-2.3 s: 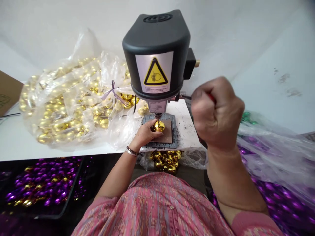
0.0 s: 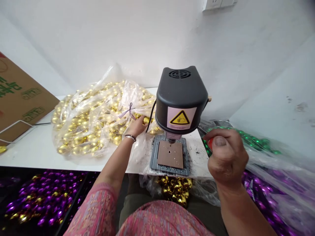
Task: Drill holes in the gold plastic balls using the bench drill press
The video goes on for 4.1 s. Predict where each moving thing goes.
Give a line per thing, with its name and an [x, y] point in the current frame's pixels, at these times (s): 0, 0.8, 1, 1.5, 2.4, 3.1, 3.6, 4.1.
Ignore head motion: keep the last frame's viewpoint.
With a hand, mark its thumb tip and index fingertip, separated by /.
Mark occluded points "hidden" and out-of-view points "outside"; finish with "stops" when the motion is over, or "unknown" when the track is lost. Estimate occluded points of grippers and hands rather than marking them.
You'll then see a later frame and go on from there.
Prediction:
gold plastic ball: hidden [162, 150] [164, 150] [166, 147] [167, 147] [171, 148] stops
drill press lever with red knob: [209, 140] [210, 140] [210, 139] [213, 128] [212, 130] [212, 130] [206, 146] [201, 142]
left hand: [147, 123]/[145, 118] [166, 157]/[159, 144] [167, 156]/[163, 143] [170, 152]/[167, 143] [170, 153]/[169, 142] [173, 154]/[172, 142] [175, 155]/[173, 146] [173, 155]/[174, 145]
right hand: [217, 137]/[204, 138] [217, 142]/[205, 142] [218, 139]/[206, 142] [220, 116]/[216, 131] [219, 119]/[214, 132] [216, 121]/[212, 132] [202, 151]/[200, 156] [196, 155]/[195, 152]

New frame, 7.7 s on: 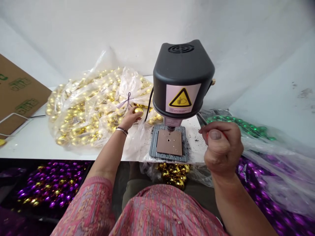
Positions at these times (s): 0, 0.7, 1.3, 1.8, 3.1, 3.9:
gold plastic ball: hidden [158, 136] [164, 136] [169, 137] stops
drill press lever with red knob: [205, 125] [203, 123] [200, 123] [200, 122] [201, 125] [209, 111]
right hand: [211, 131]/[203, 130] [212, 131]/[202, 130] [211, 133]/[203, 131] [211, 133]/[202, 132] [203, 139]/[195, 138] [224, 105]/[208, 119]

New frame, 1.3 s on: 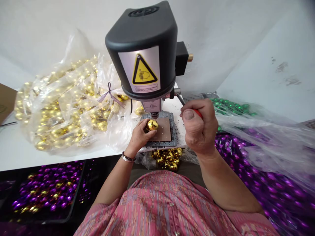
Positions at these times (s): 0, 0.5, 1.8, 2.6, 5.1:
drill press lever with red knob: [185, 107] [185, 106] [182, 110] [186, 94] [193, 54]
left hand: [155, 130]/[152, 119] [159, 128]/[157, 119] [160, 131]/[158, 121] [160, 132]/[157, 124] [83, 100]/[83, 102]
right hand: [186, 111]/[181, 112] [187, 111]/[180, 112] [183, 120]/[176, 121] [195, 78]/[184, 99] unknown

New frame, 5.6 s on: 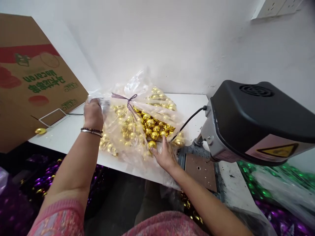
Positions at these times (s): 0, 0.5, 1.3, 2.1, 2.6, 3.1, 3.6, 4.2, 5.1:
gold plastic ball: hidden hidden hidden hidden [157, 159] [187, 163] [197, 164] [201, 165] [202, 165]
drill press lever with red knob: [314, 135] [314, 135] [314, 135] [314, 135] [314, 135] [314, 135] [314, 135] [314, 135] [291, 131]
ribbon-tied plastic bag of gold balls: [135, 121] [131, 123] [136, 128] [137, 125] [134, 125] stops
left hand: [97, 97]/[96, 97] [89, 107]/[82, 102] [131, 156]/[132, 158] [147, 169]/[148, 159] [157, 162]/[153, 149] [195, 169]/[187, 157] [203, 171]/[197, 157] [205, 174]/[201, 159] [205, 175]/[202, 159]
right hand: [152, 149]/[163, 136] [154, 145]/[156, 136] [159, 158]/[161, 153] [153, 175]/[148, 166] [166, 180]/[161, 174] [217, 197]/[210, 189] [229, 201]/[220, 191] [279, 184]/[267, 171] outside/[295, 125]

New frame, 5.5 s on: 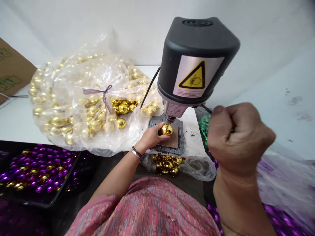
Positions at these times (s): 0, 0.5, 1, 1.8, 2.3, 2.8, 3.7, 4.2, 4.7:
drill press lever with red knob: [211, 112] [203, 116] [207, 115] [221, 100] [219, 91] [217, 85] stops
left hand: [169, 137]/[169, 127] [168, 138]/[168, 126] [170, 137]/[169, 126] [158, 165]/[161, 160] [147, 166]/[148, 168] [145, 165]/[148, 164] [153, 174]/[153, 174] [154, 178]/[154, 175] [153, 170]/[153, 170]
right hand: [221, 108]/[219, 123] [205, 129]/[197, 119] [215, 125]/[201, 114] [272, 109]/[210, 121] unknown

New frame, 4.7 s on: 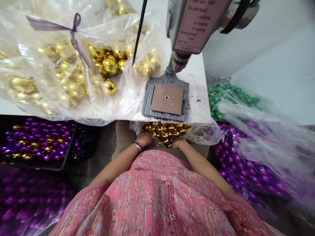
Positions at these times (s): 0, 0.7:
left hand: [151, 138]/[152, 139] [142, 143]/[146, 146]
right hand: [167, 142]/[169, 138] [177, 149]/[179, 146]

